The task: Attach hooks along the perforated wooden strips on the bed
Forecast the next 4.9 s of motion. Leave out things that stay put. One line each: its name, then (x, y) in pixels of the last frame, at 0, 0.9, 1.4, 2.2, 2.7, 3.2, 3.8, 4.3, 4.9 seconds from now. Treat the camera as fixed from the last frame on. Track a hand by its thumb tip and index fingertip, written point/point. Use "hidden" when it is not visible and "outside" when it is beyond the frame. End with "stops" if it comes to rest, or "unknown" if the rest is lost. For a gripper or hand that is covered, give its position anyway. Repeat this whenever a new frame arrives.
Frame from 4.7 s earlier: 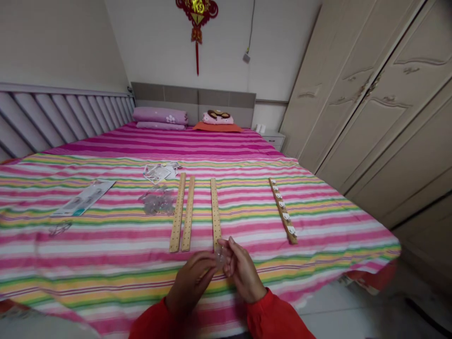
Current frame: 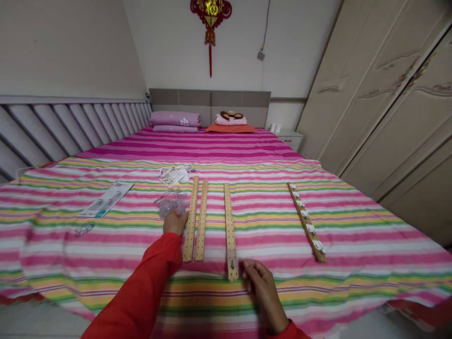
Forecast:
left hand: (188, 212)/(181, 216) (232, 237)/(229, 238) (233, 236)/(229, 238) (228, 237)/(227, 240) (228, 238)/(226, 241) (231, 228)/(224, 240) (232, 229)/(224, 236) (217, 221)/(215, 228) (181, 211)/(181, 213)
right hand: (246, 261)/(245, 272) (238, 240)/(237, 248) (238, 238)/(242, 249) (235, 238)/(240, 248) (235, 239)/(241, 252) unknown

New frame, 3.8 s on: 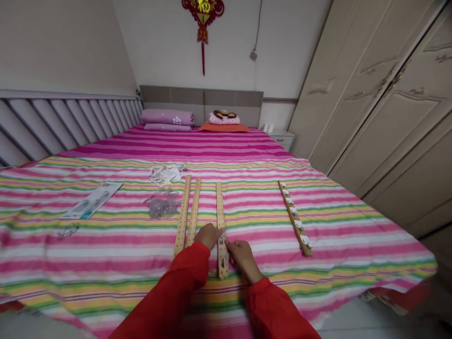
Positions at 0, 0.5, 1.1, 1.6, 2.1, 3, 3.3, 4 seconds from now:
clear adhesive hook: hidden hidden (163, 204) (188, 223) (215, 239) (226, 237) (223, 233) (221, 220)
left hand: (223, 228)/(216, 235) (208, 220)/(206, 226) (172, 210)/(171, 213) (185, 219)/(183, 217) (211, 236)/(213, 234) (222, 241)/(218, 239) (222, 229)/(220, 230) (223, 215)/(218, 215)
right hand: (226, 239)/(229, 255) (227, 238)/(234, 253) (232, 238)/(234, 246) (218, 241)/(220, 243) (224, 248)/(219, 247) (233, 238)/(232, 242) (232, 232)/(230, 237) (226, 220)/(228, 222)

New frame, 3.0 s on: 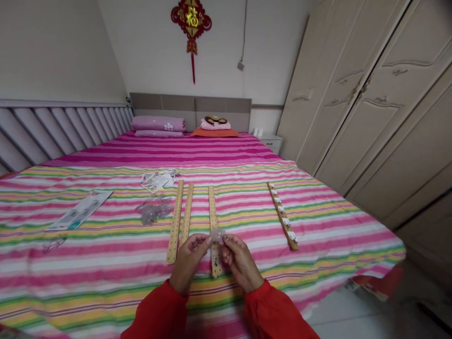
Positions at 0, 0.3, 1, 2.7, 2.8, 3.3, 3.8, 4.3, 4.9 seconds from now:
clear adhesive hook: (218, 236) (215, 231) (214, 218) (213, 223) stops
clear adhesive hook: hidden hidden hidden hidden hidden hidden (161, 209) (162, 213) (205, 227)
left hand: (213, 240)/(210, 239) (213, 229)/(211, 231) (215, 217)/(211, 218) (210, 210)/(205, 220) (200, 211)/(198, 217) (171, 210)/(167, 209) (171, 214)/(169, 210) (164, 213)/(162, 210) (198, 224)/(201, 223)
right hand: (224, 237)/(224, 241) (223, 231)/(222, 236) (218, 222)/(221, 223) (222, 220)/(223, 225) (222, 220)/(223, 226) (222, 220)/(222, 225) (221, 220)/(222, 226) (221, 221)/(222, 225) (212, 222)/(212, 216)

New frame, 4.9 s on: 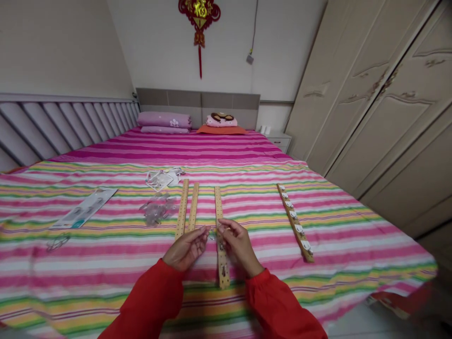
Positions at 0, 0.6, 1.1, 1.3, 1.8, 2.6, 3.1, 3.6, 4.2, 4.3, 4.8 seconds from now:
perforated wooden strip: (220, 232) (220, 232) (220, 233) (221, 237) (222, 241) stops
clear adhesive hook: (213, 233) (211, 239) (211, 231) (212, 224) (219, 217) (219, 219) stops
left hand: (205, 229)/(207, 228) (210, 230)/(210, 230) (212, 229)/(208, 227) (213, 221)/(208, 221) (221, 213)/(217, 213) (222, 214)/(216, 215) (221, 214)/(217, 214) (218, 215)/(215, 214) (222, 215)/(215, 218) (224, 216)/(215, 218) (176, 210)/(177, 210)
right hand: (220, 228)/(220, 221) (236, 249)/(237, 260) (228, 263)/(229, 277) (227, 272)/(227, 283) (236, 235)/(236, 239) (224, 217)/(227, 224) stops

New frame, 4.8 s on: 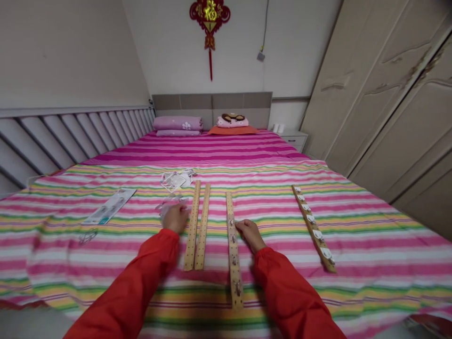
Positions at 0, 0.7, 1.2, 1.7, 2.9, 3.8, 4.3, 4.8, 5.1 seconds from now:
perforated wooden strip: (233, 244) (233, 244) (233, 244) (233, 244) (233, 244) (233, 246) (233, 245) (234, 258) (233, 255)
clear adhesive hook: hidden (171, 211) (197, 208) (230, 214) (231, 206) (230, 210) (230, 211) (230, 217) (230, 217)
left hand: (189, 211)/(189, 210) (179, 218)/(177, 220) (190, 205)/(192, 208) (223, 209)/(227, 211) (228, 207)/(226, 209) (229, 210)/(230, 205) (230, 209)/(230, 208) (225, 210)/(224, 207) (198, 217)/(199, 215)
right hand: (236, 222)/(239, 228) (236, 221)/(241, 228) (238, 219)/(242, 227) (235, 213)/(236, 214) (234, 205)/(237, 206) (233, 208)/(230, 204) (233, 209)/(229, 206) (232, 218)/(230, 222) (236, 216)/(235, 224)

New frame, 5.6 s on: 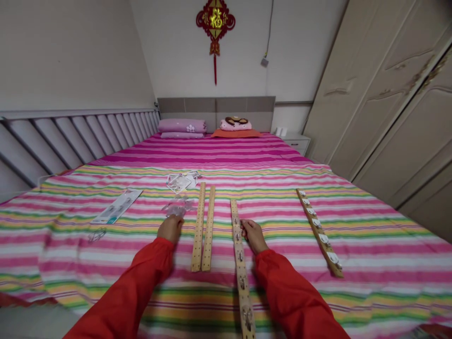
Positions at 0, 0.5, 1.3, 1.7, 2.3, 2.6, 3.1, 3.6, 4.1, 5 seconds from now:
clear adhesive hook: (177, 213) (194, 213) (212, 217) (221, 213) (232, 210) (235, 209) (235, 200) (235, 202) (234, 206) (235, 208)
left hand: (183, 224)/(182, 223) (190, 208)/(189, 206) (195, 209)/(192, 209) (194, 221)/(192, 218) (233, 212)/(231, 208) (236, 207)/(233, 203) (237, 199)/(231, 198) (237, 199)/(232, 200) (234, 204)/(231, 204) (239, 209)/(237, 205)
right hand: (242, 218)/(241, 224) (238, 216)/(239, 218) (214, 218)/(216, 218) (225, 213)/(224, 210) (236, 210)/(235, 207) (238, 211)/(236, 209) (239, 201)/(241, 203) (239, 202)/(241, 206) (237, 205)/(240, 209) (237, 209)/(232, 204)

